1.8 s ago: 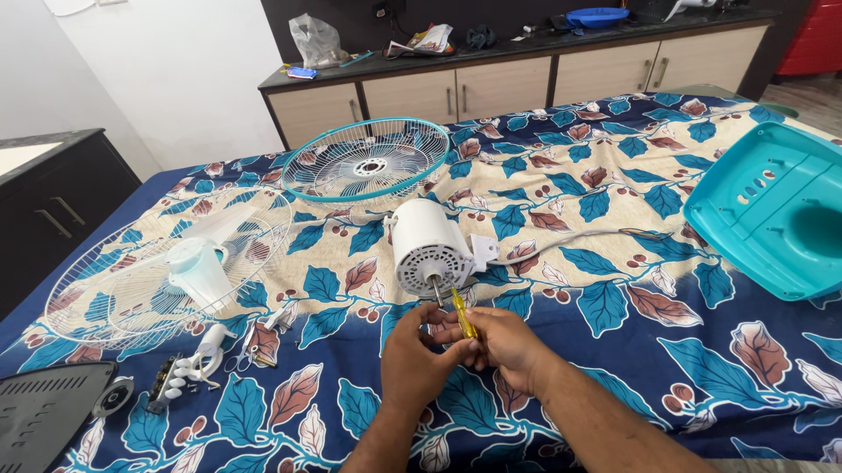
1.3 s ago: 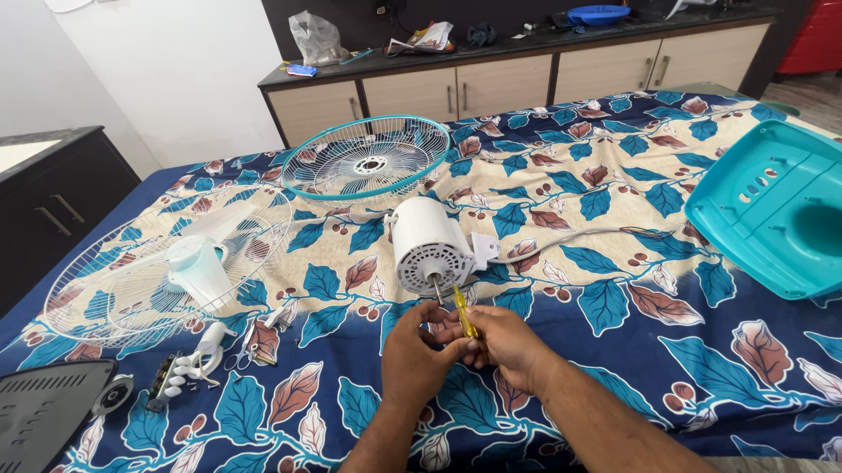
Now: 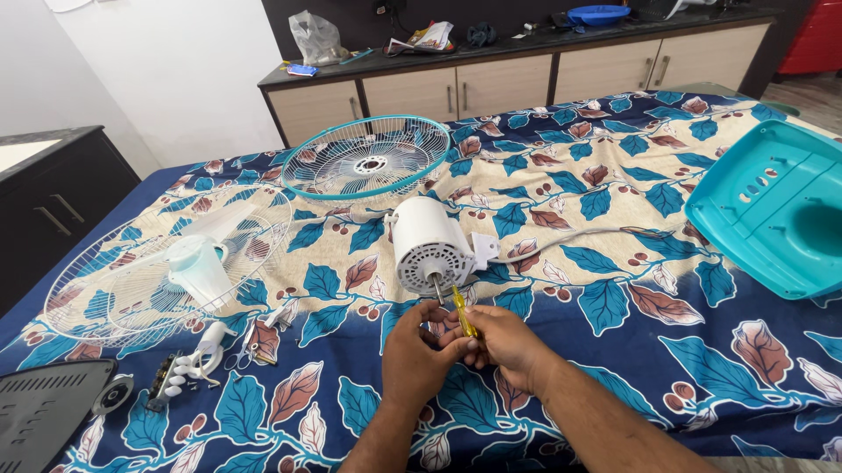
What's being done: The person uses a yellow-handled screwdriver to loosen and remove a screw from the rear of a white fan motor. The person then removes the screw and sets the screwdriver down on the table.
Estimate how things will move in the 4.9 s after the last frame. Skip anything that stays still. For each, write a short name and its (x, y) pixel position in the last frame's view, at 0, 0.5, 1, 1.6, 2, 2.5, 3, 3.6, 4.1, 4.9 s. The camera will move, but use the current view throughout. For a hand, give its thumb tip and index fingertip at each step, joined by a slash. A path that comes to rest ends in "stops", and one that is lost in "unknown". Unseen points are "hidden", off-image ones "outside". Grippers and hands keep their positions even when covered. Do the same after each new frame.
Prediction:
right hand: (471, 309)/(449, 322) (464, 305)/(455, 314) (472, 310)/(455, 318) (475, 312)/(458, 319) (461, 310)/(453, 318) (470, 307)/(457, 312) (465, 308)/(456, 312) (475, 307)/(462, 313) (475, 307)/(460, 310) (478, 305)/(459, 306)

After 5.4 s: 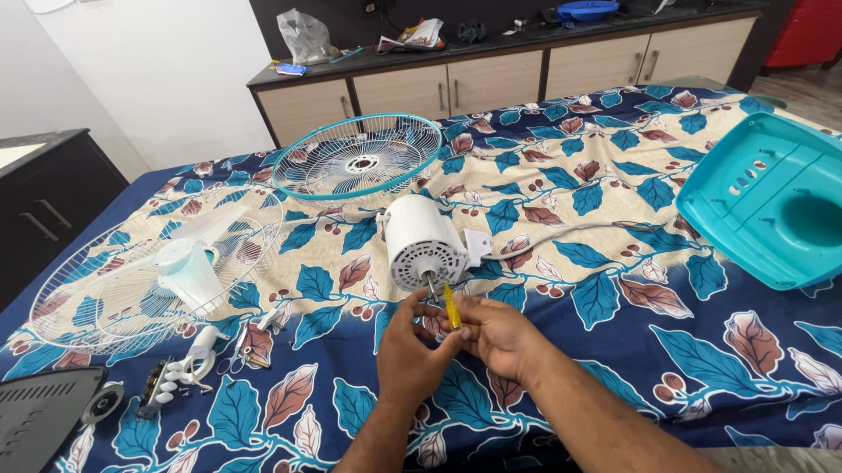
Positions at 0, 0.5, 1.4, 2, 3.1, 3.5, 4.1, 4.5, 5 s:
left hand: (469, 338)/(424, 291) (469, 341)/(425, 291) (468, 337)/(426, 290) (467, 337)/(424, 288) (465, 333)/(423, 291) (468, 334)/(424, 291) (437, 303)/(425, 294) (432, 286)/(445, 298) (427, 289)/(442, 310)

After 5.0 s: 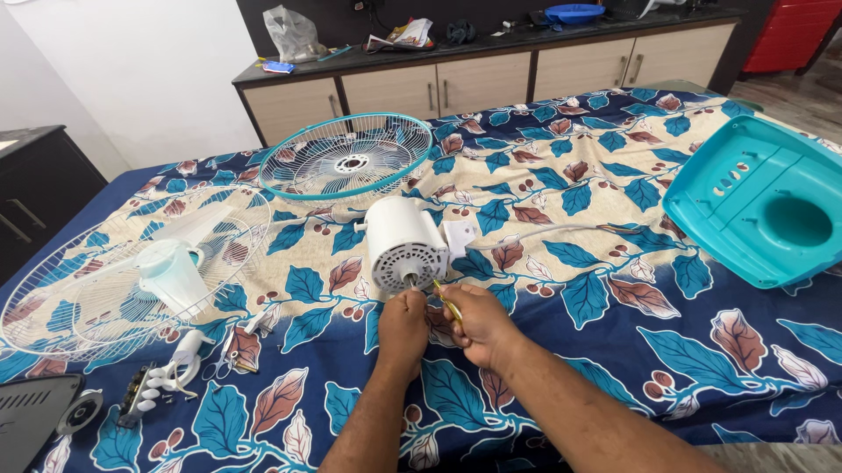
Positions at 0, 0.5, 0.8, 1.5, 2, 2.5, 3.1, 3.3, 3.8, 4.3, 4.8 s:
yellow-handled screwdriver: (449, 304) (437, 282) (437, 285) (451, 316) (446, 308) (445, 310) (442, 306) stops
left hand: (416, 291)/(430, 312) (418, 291)/(433, 312) (419, 292)/(433, 310) (423, 294)/(434, 309) (458, 309)/(440, 314) (468, 338)/(440, 307) stops
right hand: (445, 290)/(441, 298) (445, 296)/(440, 286) (436, 290)/(445, 293) (443, 298)/(439, 300) (436, 294)/(434, 300) (449, 293)/(434, 304) (445, 309)/(436, 302) (454, 315)/(436, 307) (444, 306)/(433, 309) stops

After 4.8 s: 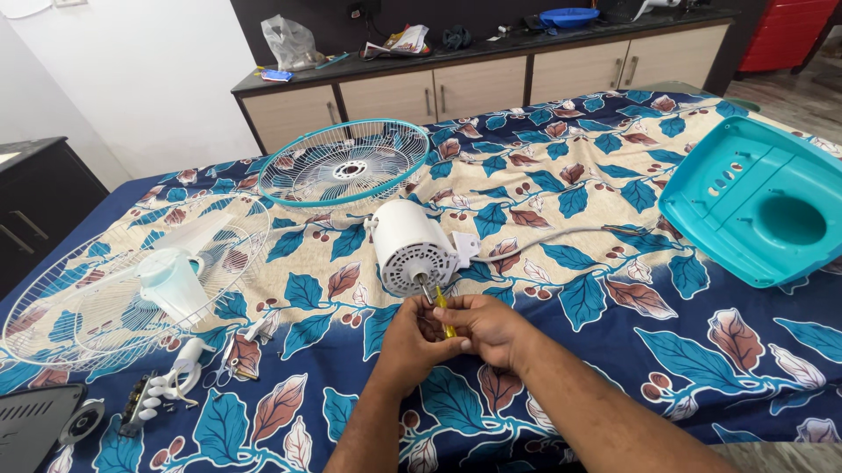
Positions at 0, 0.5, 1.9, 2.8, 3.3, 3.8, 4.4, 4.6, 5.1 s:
yellow-handled screwdriver: (443, 306) (448, 310) (446, 306) (448, 304) (453, 310) (468, 279) (454, 272) (463, 270) (465, 266)
left hand: (465, 341)/(443, 309) (463, 338)/(443, 308) (463, 337)/(443, 308) (463, 334)/(441, 308) (455, 321)/(438, 313) (416, 281)/(358, 267) (433, 294)/(374, 246) stops
right hand: (443, 310)/(436, 309) (458, 301)/(439, 308) (457, 300)/(443, 306) (446, 301)/(445, 305) (451, 323)/(447, 310) (465, 281)/(465, 273) (453, 276)/(457, 273) stops

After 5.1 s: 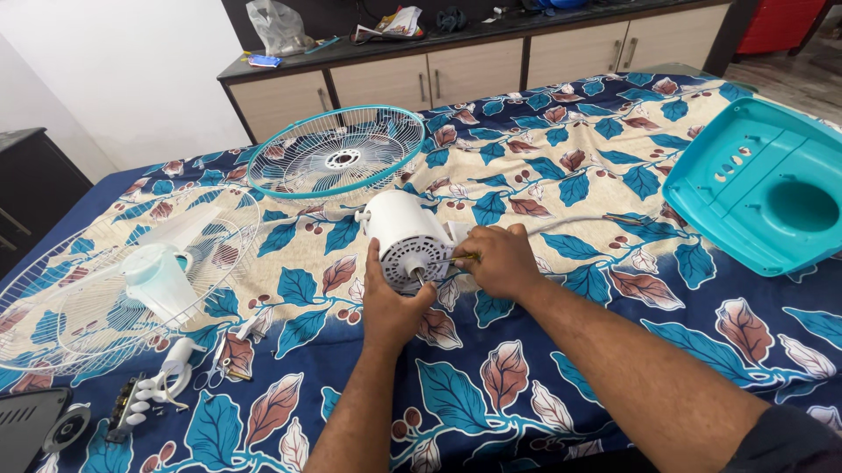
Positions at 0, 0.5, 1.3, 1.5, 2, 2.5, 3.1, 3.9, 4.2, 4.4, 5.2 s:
yellow-handled screwdriver: (464, 258) (452, 273) (445, 311) (441, 308) (450, 304) (464, 292) (478, 285) (463, 281) (457, 277) (462, 277) (457, 272)
white fan motor: (407, 238) (407, 237) (407, 238) (406, 238) (407, 237) (406, 240) (396, 255) stops
left hand: (431, 288)/(370, 240) (431, 287)/(368, 242) (431, 284)/(370, 242) (428, 286)/(371, 244) (464, 334)/(389, 255) (406, 264)/(362, 233) (406, 291)/(356, 257) (409, 302)/(344, 246) stops
right hand: (455, 265)/(457, 261) (451, 275)/(458, 284) (447, 292)/(429, 298) (443, 285)/(427, 295) (443, 279)/(434, 288) (461, 275)/(453, 286) (470, 276)/(471, 289) (462, 287)/(471, 274) (461, 272)/(473, 301) (458, 283)/(475, 286) (460, 277)/(467, 276)

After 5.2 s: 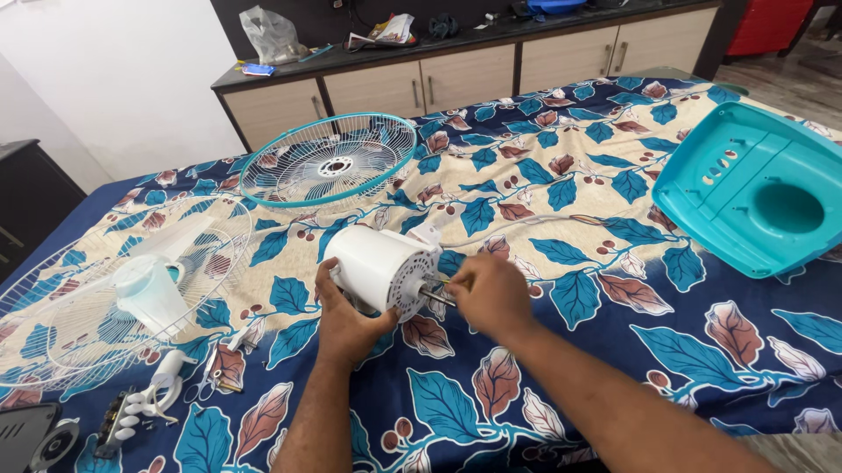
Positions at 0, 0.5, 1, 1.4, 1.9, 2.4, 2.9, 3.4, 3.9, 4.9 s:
yellow-handled screwdriver: (447, 281) (446, 283) (449, 288) (449, 285) (452, 291) (456, 297) (462, 283) (453, 290) (448, 288) (444, 286)
right hand: (450, 286)/(457, 285) (450, 286)/(463, 292) (456, 285)/(465, 295) (453, 293)/(460, 281) (458, 294)/(456, 290) (467, 295)/(462, 305) (472, 288)/(468, 284) (464, 296)/(467, 293) (452, 290)/(460, 289) (451, 302)/(440, 283)

